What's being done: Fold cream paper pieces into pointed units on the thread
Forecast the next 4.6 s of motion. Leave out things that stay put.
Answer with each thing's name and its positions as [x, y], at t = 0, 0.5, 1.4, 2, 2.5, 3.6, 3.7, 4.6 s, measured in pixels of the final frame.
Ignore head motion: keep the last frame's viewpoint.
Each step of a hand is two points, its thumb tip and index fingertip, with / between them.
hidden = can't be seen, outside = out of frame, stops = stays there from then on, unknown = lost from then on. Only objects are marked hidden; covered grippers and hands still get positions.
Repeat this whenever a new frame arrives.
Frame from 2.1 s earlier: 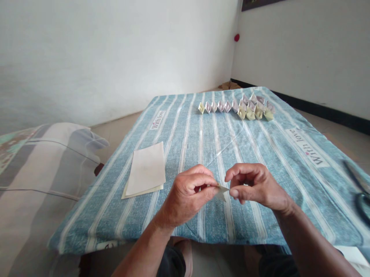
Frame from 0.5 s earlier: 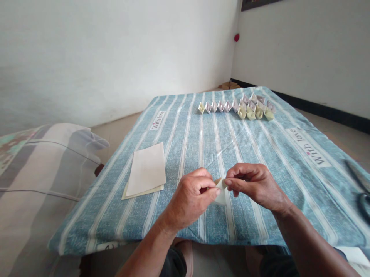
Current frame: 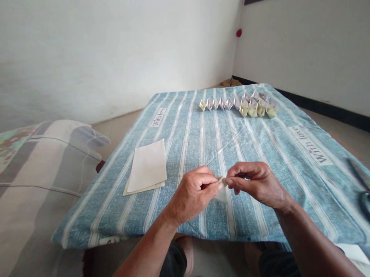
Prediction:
cream folded paper piece: [222, 189] [222, 191] [222, 193] [220, 196] [219, 198] [220, 199] [221, 201] [224, 204]
left hand: [223, 184]/[217, 199] [222, 186]/[218, 200] [221, 193]/[218, 210] [222, 197]/[219, 211] [218, 205]/[216, 207] [224, 202]/[218, 211] [225, 199]/[222, 210] [226, 202]/[224, 215]
right hand: [224, 184]/[229, 187] [225, 185]/[230, 187] [224, 192]/[224, 195] [224, 197]/[226, 202] [229, 192]/[232, 198] [229, 195]/[231, 199] [229, 197]/[230, 200] [234, 199]/[233, 201]

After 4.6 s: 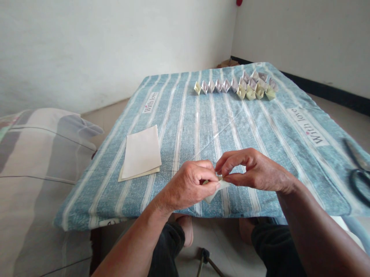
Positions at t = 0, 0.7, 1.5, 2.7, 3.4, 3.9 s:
cream folded paper piece: [216, 186] [215, 187] [216, 190] [220, 188] [215, 190] [217, 168]
left hand: [217, 184]/[216, 196] [215, 184]/[214, 191] [216, 184]/[214, 193] [209, 192]/[207, 195] [220, 183]/[216, 192] [214, 172]/[219, 178]
right hand: [226, 180]/[225, 183] [225, 179]/[228, 184] [221, 182]/[223, 189] [233, 177]/[236, 179] [227, 175]/[226, 174] [219, 176]/[220, 175]

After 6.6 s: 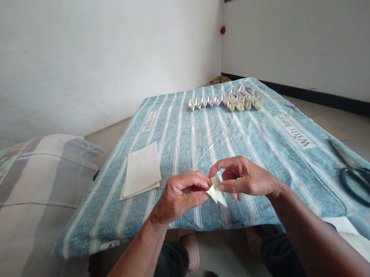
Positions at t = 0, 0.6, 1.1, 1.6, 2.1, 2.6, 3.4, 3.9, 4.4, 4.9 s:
cream folded paper piece: [216, 192] [222, 205] [220, 199] [207, 183] [212, 186] [210, 190] [213, 194] [215, 193] [216, 196] [218, 201]
left hand: [209, 197]/[212, 194] [211, 201]/[216, 202] [211, 194]/[214, 198] [206, 180]/[208, 185] [209, 181]/[208, 186] [206, 181]/[206, 189] [204, 187]/[207, 191] [204, 186]/[207, 189] [209, 185]/[211, 187] [210, 191]/[213, 197]
right hand: [215, 190]/[210, 182] [218, 199]/[223, 201] [218, 195]/[219, 193] [206, 194]/[214, 187] [210, 182]/[217, 186] [211, 185]/[217, 188] [212, 187]/[217, 191] [210, 188]/[217, 192] [211, 186]/[218, 191] [212, 193]/[218, 195]

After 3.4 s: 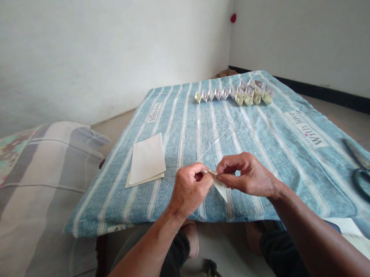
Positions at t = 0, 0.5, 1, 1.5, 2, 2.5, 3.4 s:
cream folded paper piece: [219, 185] [220, 185] [222, 187] [224, 192] [225, 194] [226, 199] [222, 196]
left hand: [209, 178]/[213, 182] [209, 177]/[212, 181] [215, 177]/[216, 179] [215, 183]/[218, 189] [222, 193]/[221, 177] [219, 185]/[220, 172] [215, 187]/[216, 167]
right hand: [218, 179]/[223, 183] [216, 180]/[223, 184] [218, 178]/[224, 183] [218, 185]/[223, 187] [220, 187]/[225, 189] [220, 189]/[227, 193] [220, 188]/[223, 188]

